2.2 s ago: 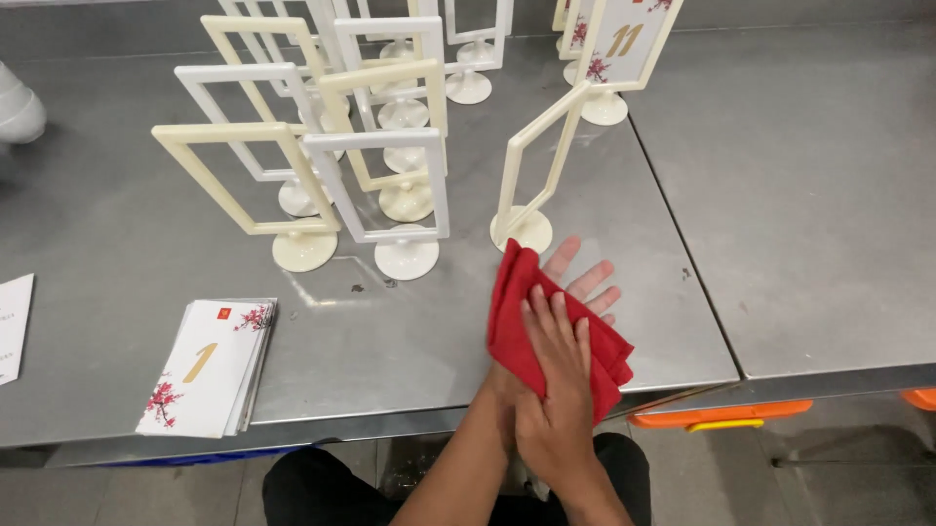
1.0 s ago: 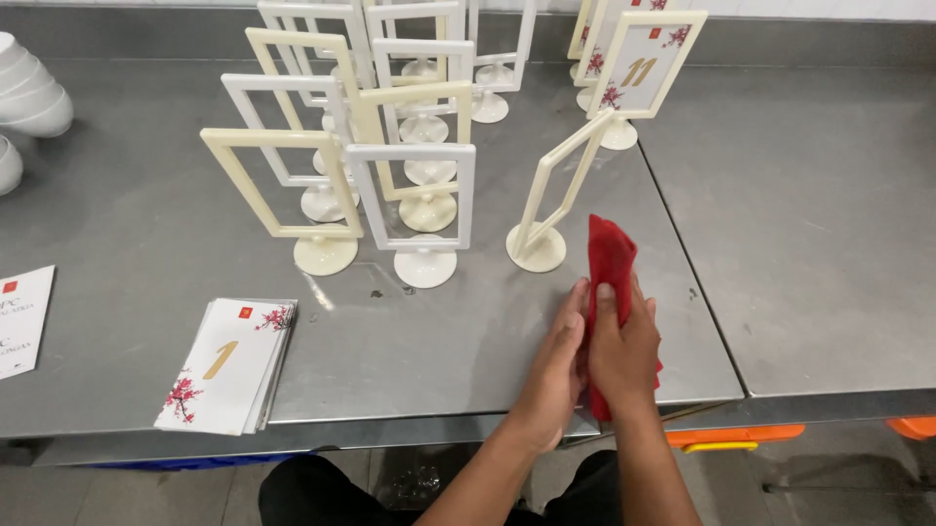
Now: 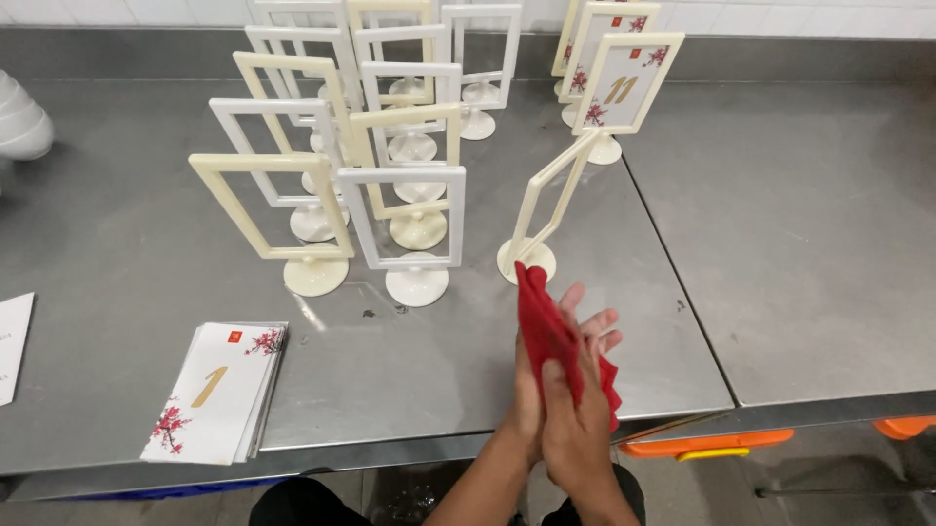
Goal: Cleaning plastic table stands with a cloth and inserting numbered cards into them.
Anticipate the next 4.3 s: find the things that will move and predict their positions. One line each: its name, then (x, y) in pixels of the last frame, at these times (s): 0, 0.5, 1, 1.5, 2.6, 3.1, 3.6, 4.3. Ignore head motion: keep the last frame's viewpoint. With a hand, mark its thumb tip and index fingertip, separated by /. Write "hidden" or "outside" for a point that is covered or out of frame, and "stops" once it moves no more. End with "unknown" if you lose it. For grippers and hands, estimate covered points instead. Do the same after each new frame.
red cloth: (560, 339) (688, 251) (648, 315) stops
cream plastic table stand: (547, 209) (547, 209) (547, 209) (559, 199) (554, 236) stops
clear plastic sheet: (570, 336) (541, 348) (593, 312) (741, 274) (583, 171) (559, 207) (556, 215) (554, 223)
left hand: (533, 306)/(577, 288) (538, 335)/(559, 303) (568, 305)/(589, 275) (540, 207)/(527, 172) (543, 224)/(539, 214) (534, 237)/(528, 235) (517, 264)/(521, 273) (515, 264)/(520, 273)
right hand: (565, 371)/(569, 334) (711, 298)/(708, 247) (618, 362)/(612, 306) (753, 248)/(760, 238) (612, 156)/(607, 150) (604, 178)/(590, 165) (600, 188)/(584, 173) (599, 205)/(591, 175)

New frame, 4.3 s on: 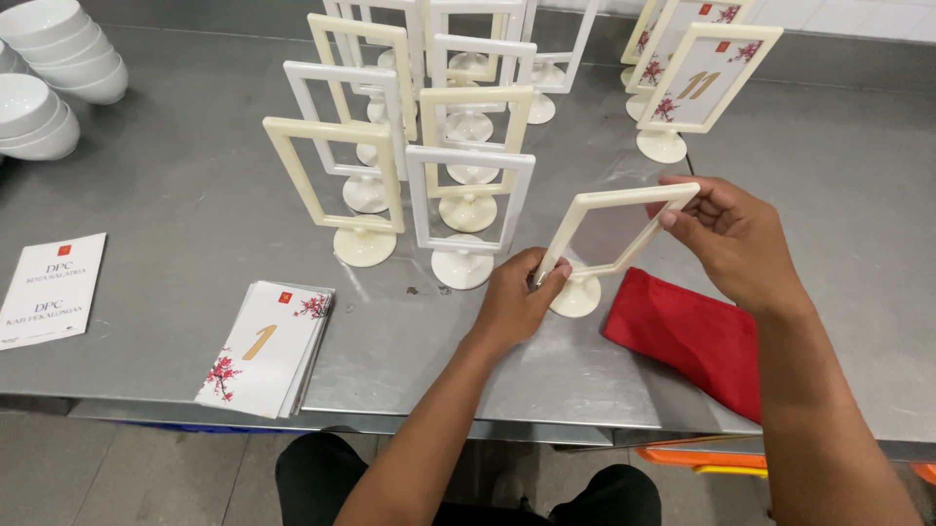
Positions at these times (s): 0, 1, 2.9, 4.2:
red cloth: (690, 336) (690, 336) (805, 450) (716, 381)
number 1 card: (259, 346) (259, 346) (388, 348) (626, 386)
left hand: (564, 267)/(566, 276) (542, 316)/(521, 268) (361, 341)/(371, 325) (617, 333)/(672, 340)
right hand: (663, 217)/(657, 184) (620, 281)/(622, 239) (843, 401)/(821, 374) (657, 338)/(681, 304)

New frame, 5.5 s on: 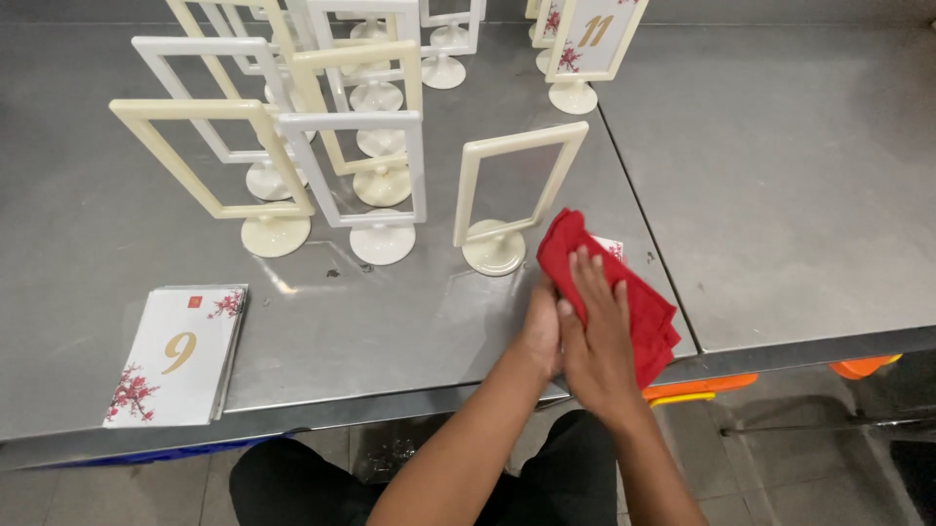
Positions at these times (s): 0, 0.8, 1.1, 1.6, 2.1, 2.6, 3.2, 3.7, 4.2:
red cloth: (608, 297) (649, 277) (592, 328) (803, 360) (614, 338) (633, 327) (641, 303) (594, 310) (550, 310)
number 1 card: (603, 270) (586, 299) (566, 285) (601, 298) (571, 283) (596, 304) (579, 322) (612, 295) (608, 288)
left hand: (568, 255)/(613, 251) (561, 250)/(607, 256) (521, 263)/(590, 248) (586, 262)/(583, 234) (553, 247)/(606, 247) (571, 262)/(608, 230) (565, 253)/(597, 232) (557, 268)/(630, 263) (578, 266)/(629, 268)
right hand: (564, 305)/(567, 256) (615, 270)/(626, 231) (553, 364)/(548, 310) (860, 376)/(820, 328) (556, 362)/(567, 304) (642, 347)/(621, 338) (602, 283)/(617, 244) (583, 317)/(592, 262) (559, 343)/(574, 287)

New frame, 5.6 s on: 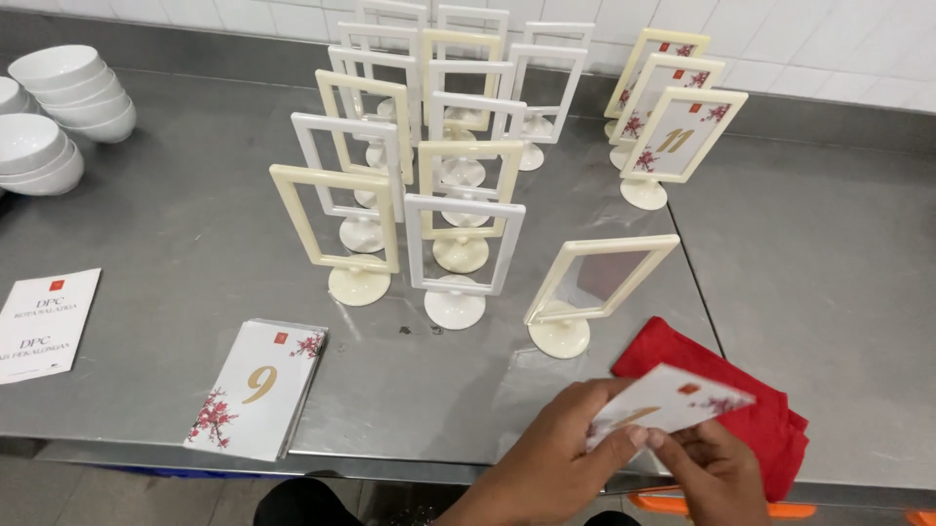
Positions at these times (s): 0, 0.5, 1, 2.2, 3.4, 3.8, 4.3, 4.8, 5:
red cloth: (724, 402) (724, 402) (724, 402) (724, 402) (678, 375) (675, 378) (793, 439) (764, 489) (679, 492)
number 1 card: (665, 409) (751, 185) (694, 196) (593, 281) (591, 292) stops
clear plastic sheet: hidden hidden hidden hidden (253, 391) (241, 404) (512, 465) (628, 451) (629, 435)
left hand: (641, 429)/(641, 389) (603, 286)/(556, 211) (592, 260)/(579, 216) (555, 323)/(555, 303) (254, 376)/(206, 365) (232, 393)/(205, 423) (493, 477)/(510, 380) (617, 391)/(637, 353) (590, 389)/(654, 365)
right hand: (647, 437)/(650, 416) (738, 213)/(735, 182) (694, 215)/(694, 208) (650, 249)/(648, 214) (683, 416)/(697, 378) (661, 394)/(700, 416) (846, 431)/(823, 390) (792, 483)/(770, 449) (621, 511)/(635, 440)

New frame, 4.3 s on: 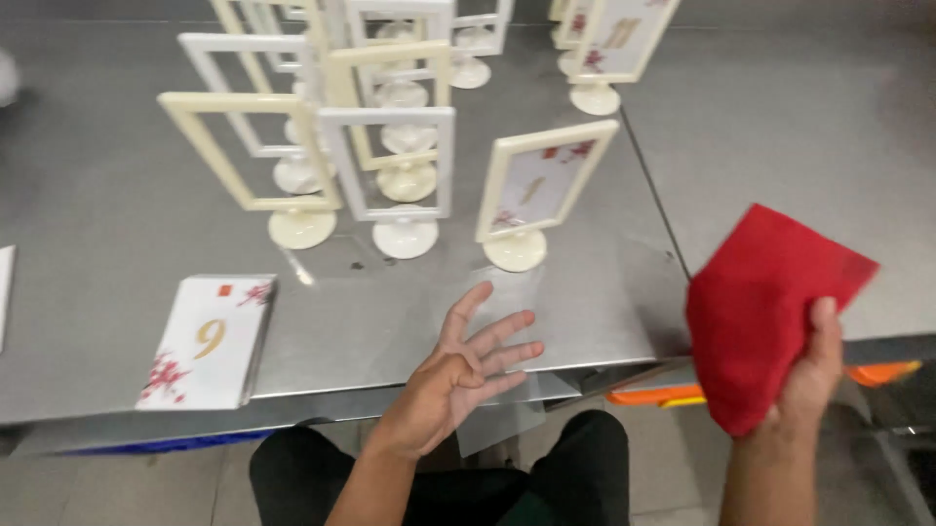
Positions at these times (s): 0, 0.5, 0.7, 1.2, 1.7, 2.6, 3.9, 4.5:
red cloth: (768, 310) (721, 354) (621, 349) (627, 346) (636, 343) (647, 330) (653, 335) (723, 324)
clear plastic sheet: (497, 365) (608, 341) (611, 330) (598, 356) (644, 326) (663, 296) (660, 316) (650, 324)
left hand: (478, 377)/(490, 288) (593, 281)/(617, 250) (570, 288)/(635, 261) (578, 295)/(649, 278) (590, 261)/(684, 272) (604, 242)/(679, 259) (622, 257)/(681, 271) (651, 266)/(669, 267)
right hand: (824, 304)/(805, 270) (769, 356)/(750, 330) (601, 392)/(614, 328) (627, 311)/(642, 260) (596, 349)/(603, 289) (632, 294)/(634, 249) (629, 299)/(635, 252) (763, 274)/(731, 297)

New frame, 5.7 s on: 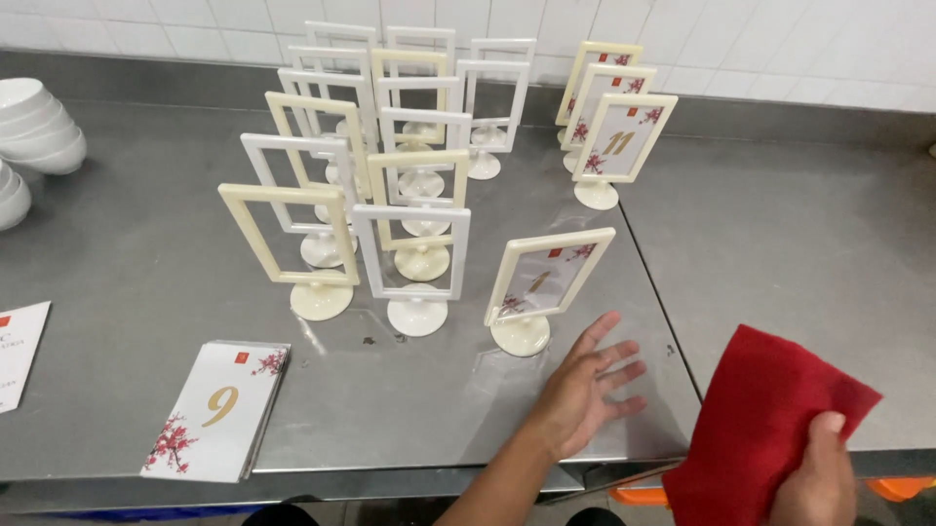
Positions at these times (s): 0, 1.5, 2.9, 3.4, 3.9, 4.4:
red cloth: (763, 431) (614, 404) (669, 409) (637, 401) (614, 398) (693, 382)
clear plastic sheet: (622, 387) (625, 384) (611, 395) (612, 406) (606, 401) (600, 396)
left hand: (613, 353)/(616, 317) (605, 347)/(629, 322) (578, 327)/(610, 314) (606, 343)/(650, 330) (582, 341)/(649, 362) (610, 377)/(606, 336)
right hand: (840, 413)/(778, 436) (580, 421)/(586, 366) (697, 380)/(680, 375) (649, 350)/(655, 329) (665, 358)/(651, 351) (714, 331)/(710, 333)

